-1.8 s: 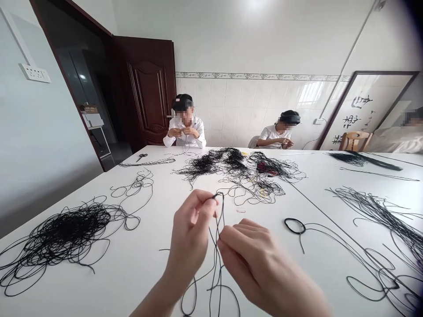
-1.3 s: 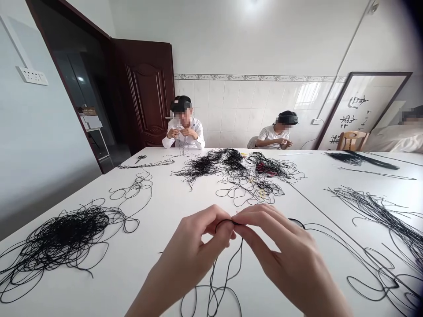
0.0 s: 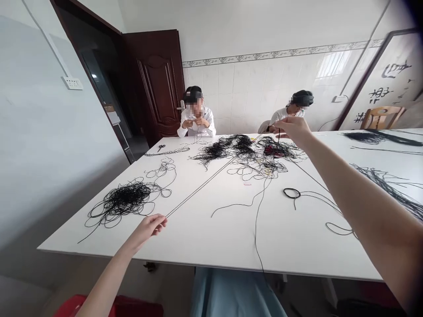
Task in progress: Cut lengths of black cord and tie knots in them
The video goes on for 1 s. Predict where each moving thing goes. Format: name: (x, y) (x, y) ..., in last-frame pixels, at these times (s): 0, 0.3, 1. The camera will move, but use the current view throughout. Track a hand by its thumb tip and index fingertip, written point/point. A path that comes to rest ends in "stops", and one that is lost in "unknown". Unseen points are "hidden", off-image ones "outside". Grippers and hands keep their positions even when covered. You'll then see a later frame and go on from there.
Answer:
long knotted black cord: (228, 164) (235, 170) (230, 169)
left hand: (168, 220)/(168, 222) (181, 200)/(180, 195) (221, 163)/(208, 168)
right hand: (272, 121)/(270, 123) (238, 139)/(239, 140) (213, 158)/(216, 159)

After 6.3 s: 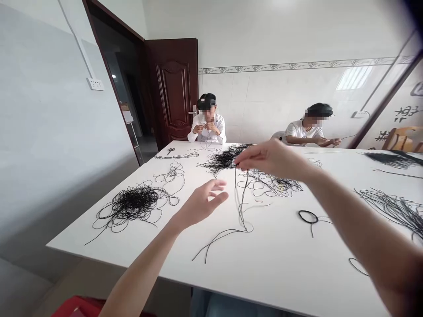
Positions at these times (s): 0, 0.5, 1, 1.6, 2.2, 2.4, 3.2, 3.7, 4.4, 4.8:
long knotted black cord: (261, 148) (254, 189) (254, 174) (251, 177) (255, 179) stops
left hand: (226, 196)/(226, 189) (253, 185)/(253, 182) (253, 172)/(252, 179) (247, 179)/(247, 180) (245, 182)/(254, 179) (248, 178)/(252, 177) (250, 179)/(255, 178) stops

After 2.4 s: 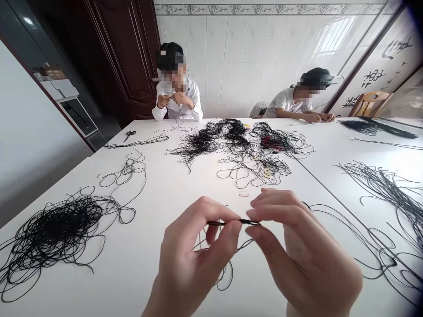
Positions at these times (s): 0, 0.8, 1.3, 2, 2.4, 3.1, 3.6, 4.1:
long knotted black cord: (245, 222) (247, 228) (250, 228) (252, 232) (253, 233) (253, 234) (253, 236) (250, 232)
left hand: (230, 222)/(240, 233) (235, 228)/(249, 240) (233, 228)/(249, 240) (233, 234)/(257, 240) (235, 233)/(253, 241) (232, 233)/(250, 237) (231, 232)/(253, 234) (238, 233)/(251, 234)
right hand: (251, 225)/(250, 226) (256, 218)/(257, 236) (251, 222)/(258, 230) (261, 220)/(260, 237) (267, 219)/(262, 242) (255, 227)/(262, 241) (254, 230)/(258, 241) (256, 228)/(257, 240)

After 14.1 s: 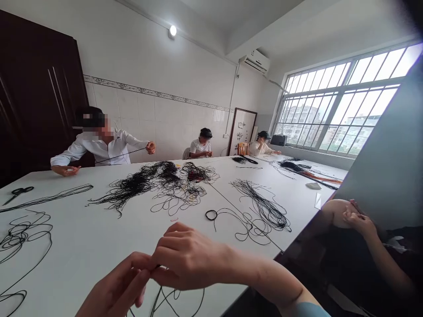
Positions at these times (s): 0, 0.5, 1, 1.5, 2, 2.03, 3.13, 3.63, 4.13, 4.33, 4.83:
long knotted black cord: (159, 289) (157, 279) (159, 268) (171, 248) (174, 251) (174, 250) (183, 257) (184, 258) (181, 259) (177, 273) (160, 285)
right hand: (145, 276)/(155, 268) (154, 286)/(162, 272) (165, 270)/(165, 250) (176, 245)/(173, 245) (178, 246)/(178, 249) (179, 247)/(178, 249) (189, 256)/(188, 256) (186, 256)/(187, 258) (202, 230)/(205, 232) (203, 232)/(206, 237) (165, 237)/(170, 240)

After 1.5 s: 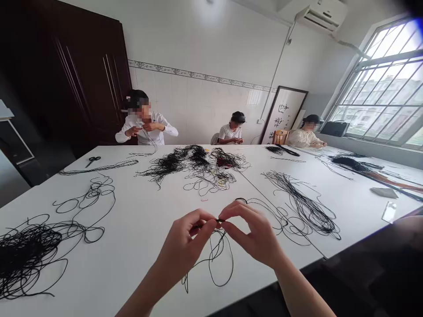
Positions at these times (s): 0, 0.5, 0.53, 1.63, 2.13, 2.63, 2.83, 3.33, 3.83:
long knotted black cord: (218, 225) (219, 228) (219, 227) (226, 235) (226, 237) (218, 236) (211, 246) (195, 251) (192, 242)
right hand: (222, 223)/(220, 223) (223, 225)/(224, 227) (223, 225)/(224, 228) (231, 236)/(231, 236) (229, 236)/(230, 237) (242, 214)/(244, 216) (241, 216)/(242, 221) (200, 213)/(204, 215) (138, 203)/(139, 198)

